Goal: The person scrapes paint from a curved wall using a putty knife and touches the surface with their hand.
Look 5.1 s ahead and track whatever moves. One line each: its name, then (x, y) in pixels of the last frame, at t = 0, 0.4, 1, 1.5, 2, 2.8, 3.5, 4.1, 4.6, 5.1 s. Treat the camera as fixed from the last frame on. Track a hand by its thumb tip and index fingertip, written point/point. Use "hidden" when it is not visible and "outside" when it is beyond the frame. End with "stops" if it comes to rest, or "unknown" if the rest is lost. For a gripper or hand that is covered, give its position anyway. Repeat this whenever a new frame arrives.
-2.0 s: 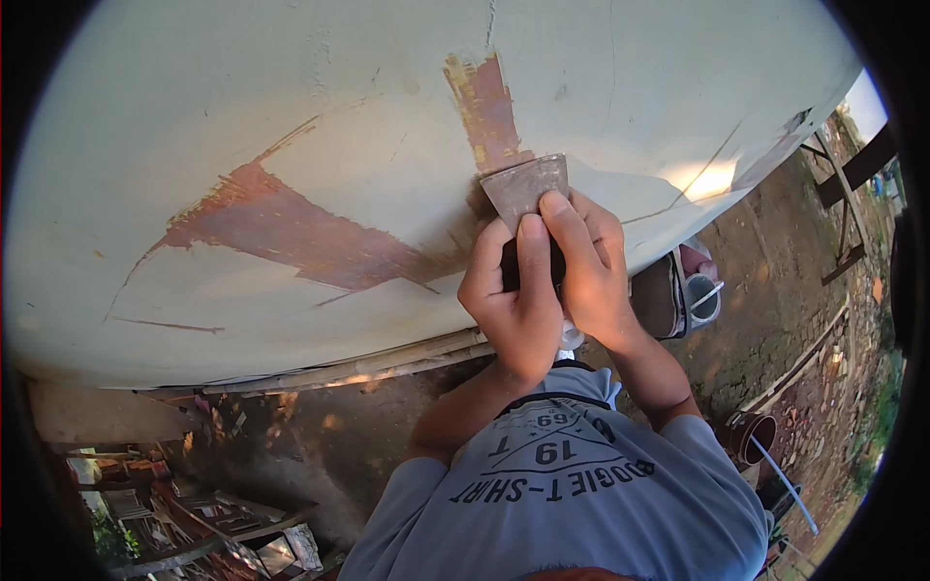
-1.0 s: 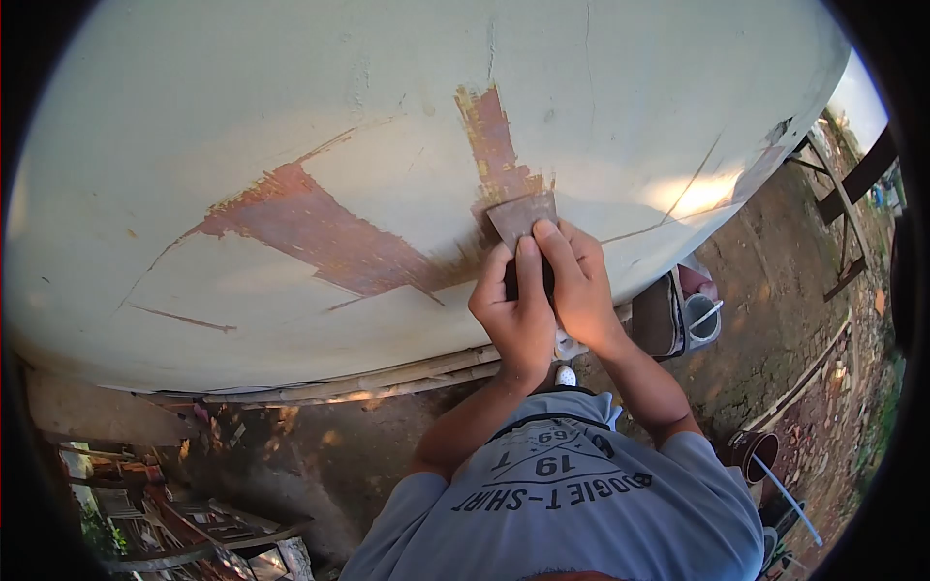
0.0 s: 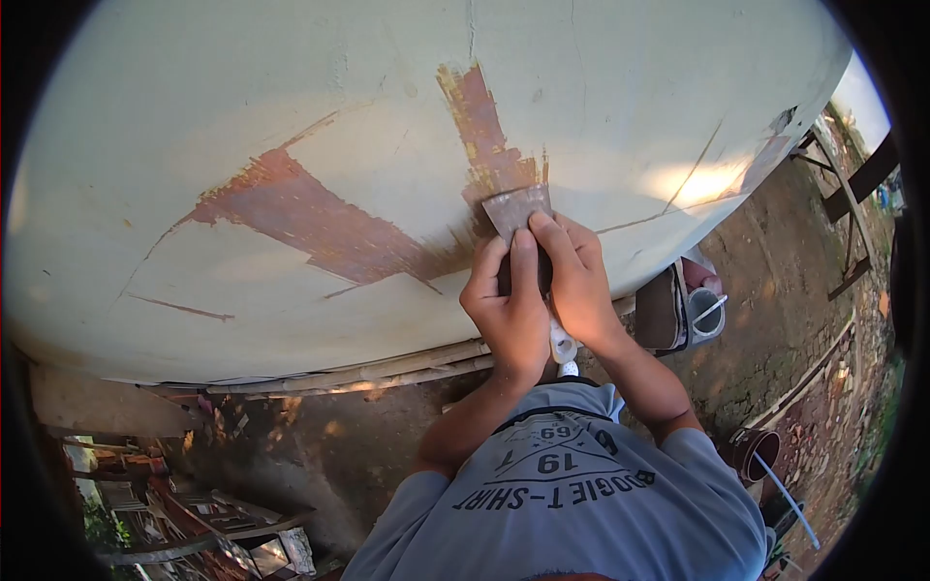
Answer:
metal putty knife: (526, 250) (522, 227) (525, 225) (530, 251) (526, 237) (524, 246) (522, 232) (519, 224) (520, 242) (573, 319)
left hand: (520, 227)/(532, 231) (517, 217)/(532, 218) (512, 214)/(530, 209) (514, 244)/(531, 246) (510, 230)/(532, 241) (514, 239)/(527, 231) (513, 226)/(529, 217) (509, 220)/(523, 208) (509, 230)/(527, 225) (547, 310)/(543, 310)
right hand: (538, 205)/(521, 238) (539, 205)/(523, 236) (533, 193)/(524, 232) (536, 224)/(521, 250) (535, 207)/(521, 243) (536, 209)/(515, 238) (539, 200)/(516, 234) (534, 203)/(511, 232) (529, 208)/(517, 244) (577, 290)/(563, 312)

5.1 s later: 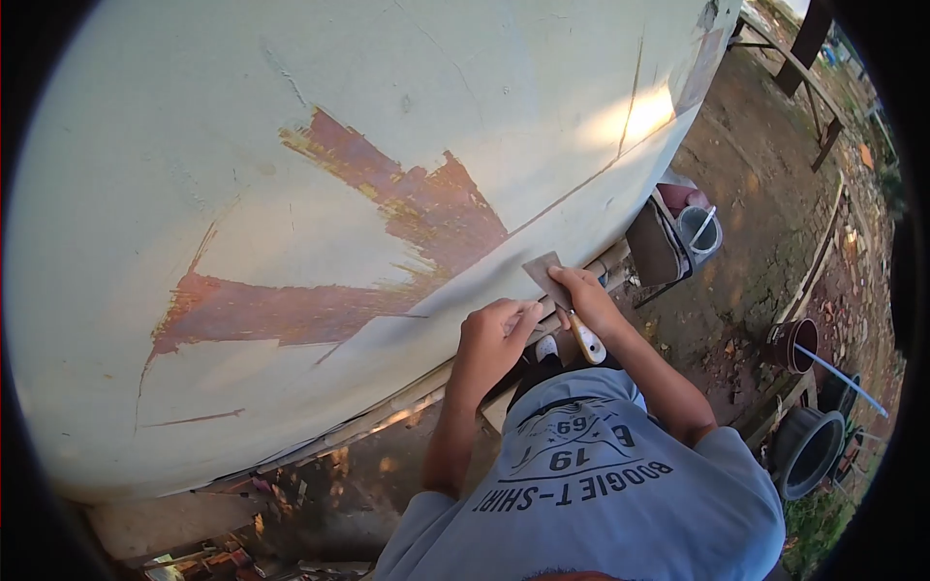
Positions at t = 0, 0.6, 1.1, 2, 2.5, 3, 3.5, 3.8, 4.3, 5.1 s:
metal putty knife: (562, 298) (578, 299) (493, 273) (489, 258) (494, 258) (492, 257) (479, 252) (516, 282) (508, 289) (507, 278)
left hand: (529, 302)/(526, 302) (551, 343)/(542, 314) (487, 282)/(491, 258) (484, 268)/(490, 247) (489, 267)/(498, 249) (485, 267)/(496, 250) (471, 267)/(476, 247) (514, 286)/(518, 282) (509, 298)/(503, 275) (501, 285)/(498, 264)
right hand: (556, 267)/(550, 294) (581, 279)/(570, 297) (490, 253)/(482, 283) (487, 240)/(487, 272) (494, 238)/(497, 275) (487, 239)/(491, 273) (476, 232)/(484, 270) (518, 258)/(506, 288) (511, 265)/(487, 279) (508, 253)/(490, 279)

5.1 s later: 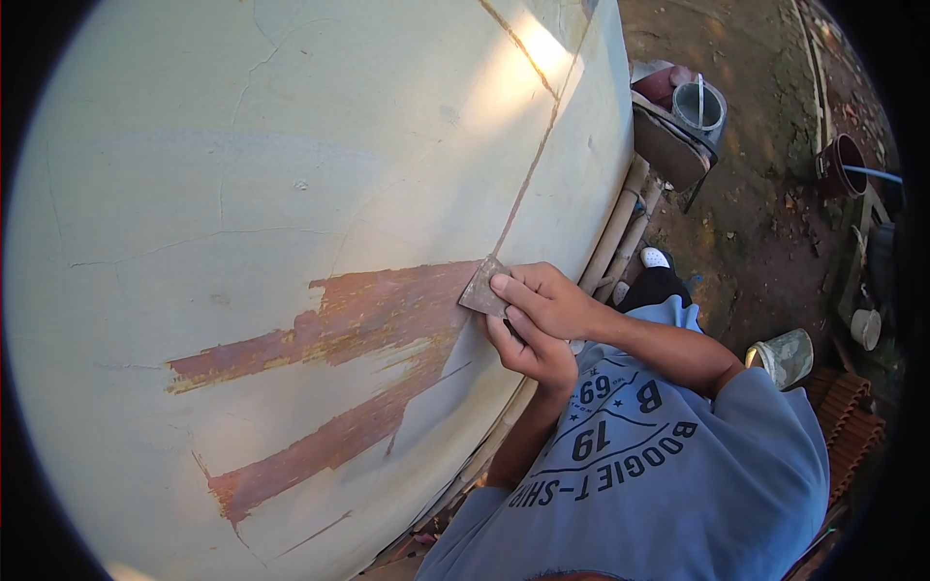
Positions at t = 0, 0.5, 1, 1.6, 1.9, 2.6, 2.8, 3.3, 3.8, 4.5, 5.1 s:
left hand: (509, 312)/(497, 289) (512, 311)/(500, 288) (513, 309)/(500, 288) (511, 311)/(497, 286) (511, 307)/(499, 283) (507, 307)/(501, 286) (503, 311)/(497, 287) (501, 306)/(484, 280) (503, 308)/(489, 283) (512, 303)/(520, 288) (493, 305)/(512, 295)
right hand: (496, 280)/(496, 311) (498, 280)/(506, 310) (499, 276)/(506, 309) (499, 277)/(507, 310) (491, 271)/(501, 305) (490, 274)/(509, 307) (490, 281)/(511, 311) (479, 272)/(501, 303) (484, 276)/(507, 309) (505, 278)/(522, 301) (488, 279)/(515, 302)

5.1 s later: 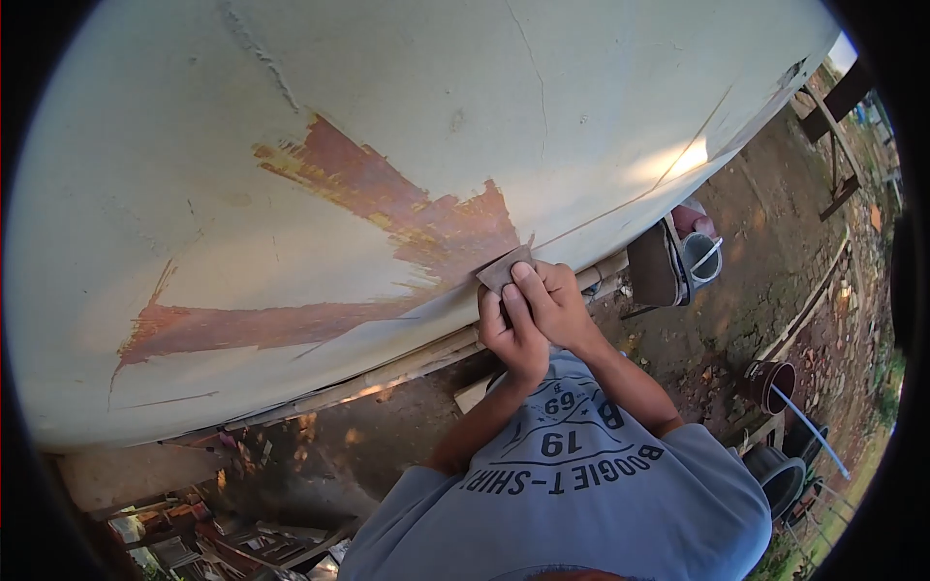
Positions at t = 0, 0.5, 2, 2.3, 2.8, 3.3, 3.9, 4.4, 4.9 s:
left hand: (504, 290)/(519, 292) (502, 292)/(516, 292) (505, 278)/(516, 278) stops

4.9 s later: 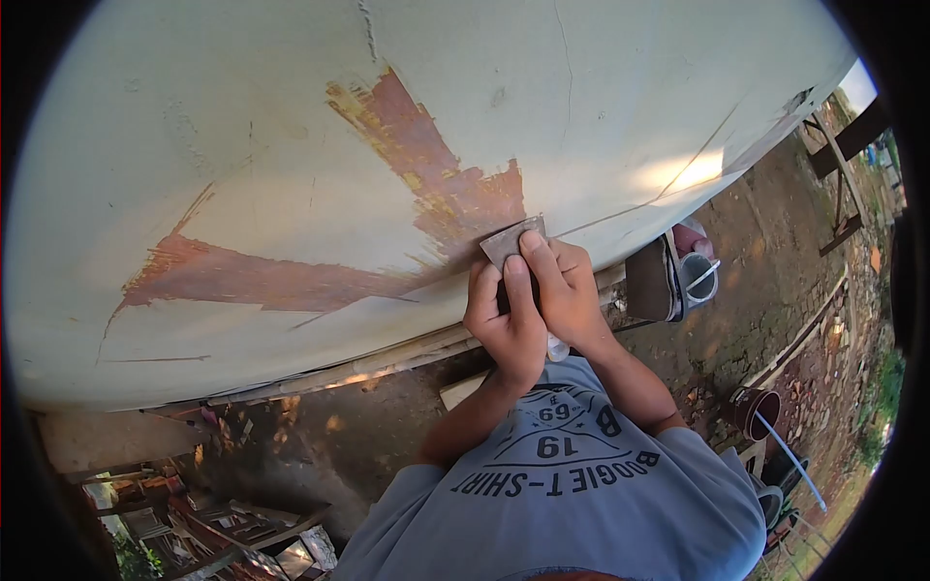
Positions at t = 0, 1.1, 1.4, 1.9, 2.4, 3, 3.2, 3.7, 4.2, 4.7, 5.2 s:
metal putty knife: (523, 269) (591, 329) (587, 335) (586, 342) (555, 339) (602, 290) (625, 263) (640, 246) (641, 249) (642, 242) (645, 240)
left hand: (509, 264)/(523, 262) (510, 313)/(499, 275) (550, 313)/(567, 273) (530, 338)/(539, 307) (531, 347)/(540, 317) (604, 283)/(609, 275) (628, 250)/(625, 256) (635, 230)/(633, 244) (635, 235)/(633, 249) (640, 233)/(636, 247) (641, 229)/(638, 244)
right hand: (528, 238)/(515, 279) (588, 303)/(580, 320) (580, 313)/(576, 321) (588, 333)/(580, 326) (562, 342)/(567, 313) (611, 275)/(603, 287) (633, 247)/(626, 260) (646, 221)/(649, 244) stops

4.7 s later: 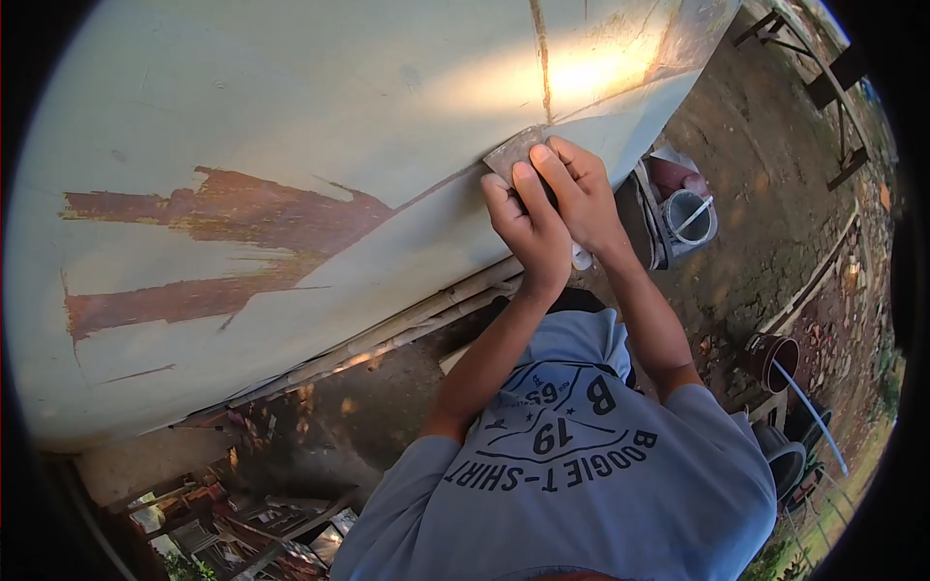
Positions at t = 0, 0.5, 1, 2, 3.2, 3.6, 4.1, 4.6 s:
metal putty knife: (536, 183) (536, 180) (535, 176) (591, 272) (587, 295) (594, 290) (559, 295) (516, 327)
left hand: (525, 172)/(531, 191) (521, 166)/(530, 187) (524, 161)/(529, 178) (528, 226)/(465, 177) (603, 177)/(521, 115) (573, 225)/(546, 158) (512, 259)/(518, 257) (438, 266)/(452, 279)
right hand: (538, 152)/(547, 182) (536, 151)/(546, 181) (535, 137)/(544, 171) (585, 240)/(579, 259) (586, 268)/(581, 284) (587, 272)/(585, 282) (551, 298)/(541, 281) (512, 333)/(523, 329)

